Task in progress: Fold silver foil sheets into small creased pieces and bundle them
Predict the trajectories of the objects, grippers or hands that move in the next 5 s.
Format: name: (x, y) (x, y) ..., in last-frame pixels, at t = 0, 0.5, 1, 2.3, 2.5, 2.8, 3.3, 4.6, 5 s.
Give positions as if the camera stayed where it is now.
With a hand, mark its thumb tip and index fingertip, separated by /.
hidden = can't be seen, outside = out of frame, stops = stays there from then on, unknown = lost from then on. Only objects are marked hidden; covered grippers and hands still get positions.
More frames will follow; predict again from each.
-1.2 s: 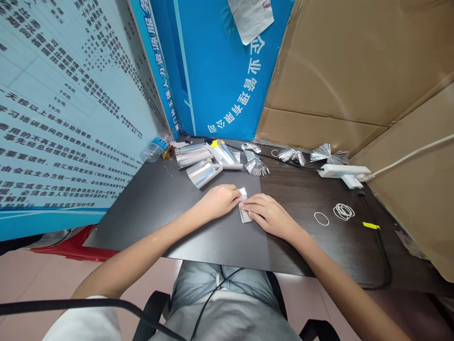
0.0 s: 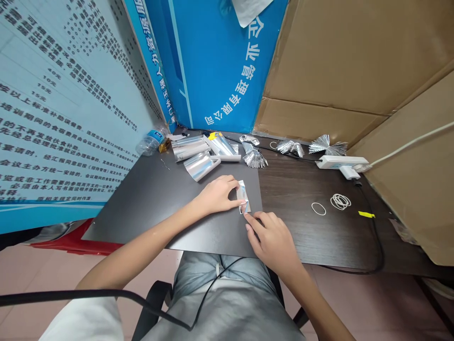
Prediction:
folded silver foil sheet: (243, 197) (242, 197) (243, 197) (243, 197) (244, 198) (244, 198) (243, 197) (235, 169) (233, 169)
left hand: (245, 202)/(239, 192) (244, 205)/(240, 191) (245, 205)/(242, 191) (245, 210)/(244, 200) (246, 212)/(243, 201) (246, 212)/(244, 202) (247, 212)/(243, 204) (226, 170)/(236, 163) (224, 169)/(237, 161)
right hand: (250, 227)/(244, 216) (251, 226)/(244, 216) (251, 226)/(244, 216) (256, 215)/(244, 206) (259, 223)/(247, 213) (262, 216)/(248, 214) (253, 190)/(244, 190) (259, 170)/(244, 162) (243, 191)/(240, 180)

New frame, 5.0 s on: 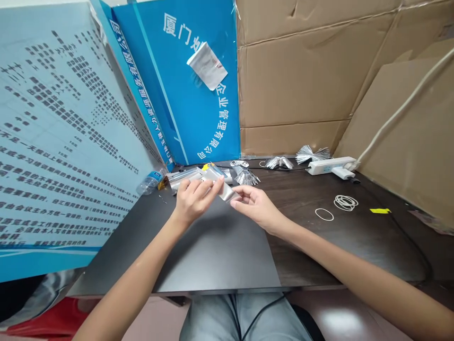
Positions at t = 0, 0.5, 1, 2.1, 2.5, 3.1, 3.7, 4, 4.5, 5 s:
folded silver foil sheet: (220, 186) (224, 192) (227, 195) (240, 198) (238, 198) (236, 200) (232, 194) (231, 196) (230, 193) (231, 199)
left hand: (213, 189)/(223, 179) (220, 194)/(235, 191) (221, 196)/(235, 195) (230, 207)/(231, 202) (225, 207)/(229, 205) (236, 207)/(235, 196) (234, 201)/(232, 196) (230, 198)/(231, 192) (233, 200)/(238, 194) (230, 197)/(232, 196)
right hand: (230, 203)/(227, 194) (238, 191)/(231, 190) (240, 193)/(230, 192) (245, 191)/(250, 192) (247, 190)/(257, 193) (245, 191)/(250, 192) (237, 193)/(236, 185) (235, 196)/(236, 190) stops

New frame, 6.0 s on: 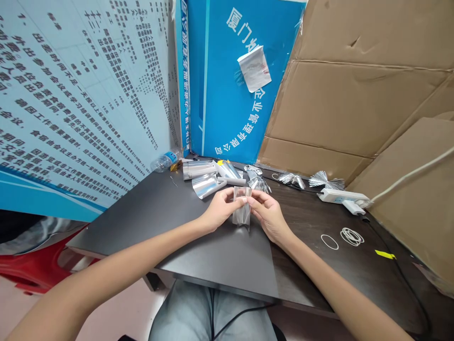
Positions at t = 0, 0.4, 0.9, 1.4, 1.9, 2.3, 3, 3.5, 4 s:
folded silver foil sheet: (241, 207) (246, 209) (246, 213) (245, 214) (247, 217) (248, 217) (248, 217) (250, 218) (247, 214)
left hand: (250, 199)/(249, 196) (249, 198)/(246, 196) (249, 197)/(248, 195) (248, 194)/(244, 198) (247, 194)/(246, 199) (247, 194)/(246, 202) (241, 199)/(242, 201) (241, 202)/(241, 203) (241, 199)/(239, 199)
right hand: (248, 198)/(246, 192) (249, 197)/(248, 194) (247, 200)/(246, 199) (248, 197)/(247, 197) (247, 198)/(246, 202) (246, 199)/(246, 203) (247, 202)/(247, 206) stops

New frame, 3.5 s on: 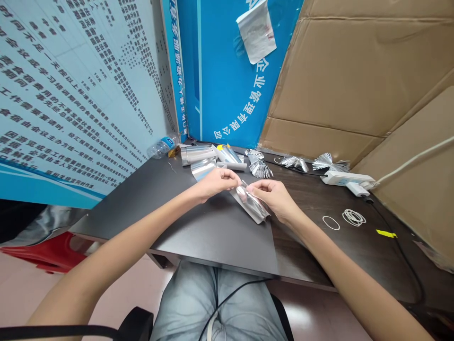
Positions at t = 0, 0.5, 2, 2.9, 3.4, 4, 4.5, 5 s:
folded silver foil sheet: (250, 202) (248, 198) (249, 212) (250, 215) (251, 214) (247, 213) stops
left hand: (241, 186)/(242, 187) (241, 183)/(239, 184) (243, 211)/(247, 212) (241, 217)/(254, 214) (242, 218)/(259, 216) (246, 225)/(259, 218) (257, 241)/(259, 217) (258, 240)/(259, 217)
right hand: (246, 188)/(249, 193) (249, 188)/(248, 192) (259, 211)/(254, 205) (274, 220)/(262, 219) (278, 229)/(265, 226) stops

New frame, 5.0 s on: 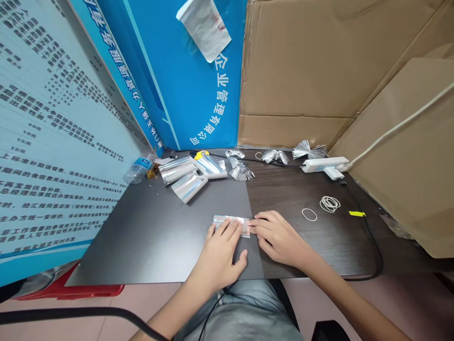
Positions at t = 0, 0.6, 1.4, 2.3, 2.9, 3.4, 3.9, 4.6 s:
left hand: (245, 252)/(244, 227) (244, 252)/(245, 226) (244, 252)/(245, 226) (246, 257)/(239, 223) (249, 255)/(238, 220) (247, 255)/(239, 220) (239, 261)/(229, 221) (230, 258)/(219, 219)
right hand: (261, 235)/(248, 234) (264, 229)/(251, 226) (260, 236)/(251, 237) (252, 234)/(239, 222) (248, 235)/(240, 221) (249, 239)/(239, 220) (255, 237)/(242, 221) (258, 234)/(244, 224)

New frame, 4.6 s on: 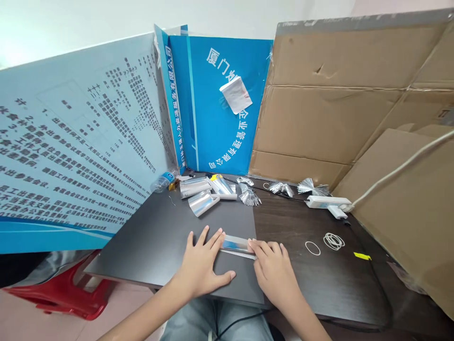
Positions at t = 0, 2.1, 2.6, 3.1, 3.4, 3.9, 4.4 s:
folded silver foil sheet: (236, 245) (239, 232) (240, 232) (238, 231) (236, 228) (236, 227) (234, 222)
left hand: (233, 273)/(226, 234) (231, 235)/(234, 232) (232, 235)/(233, 231) (238, 222)/(230, 227) (238, 222)/(241, 215) (231, 220)/(236, 216) (233, 217)/(236, 220)

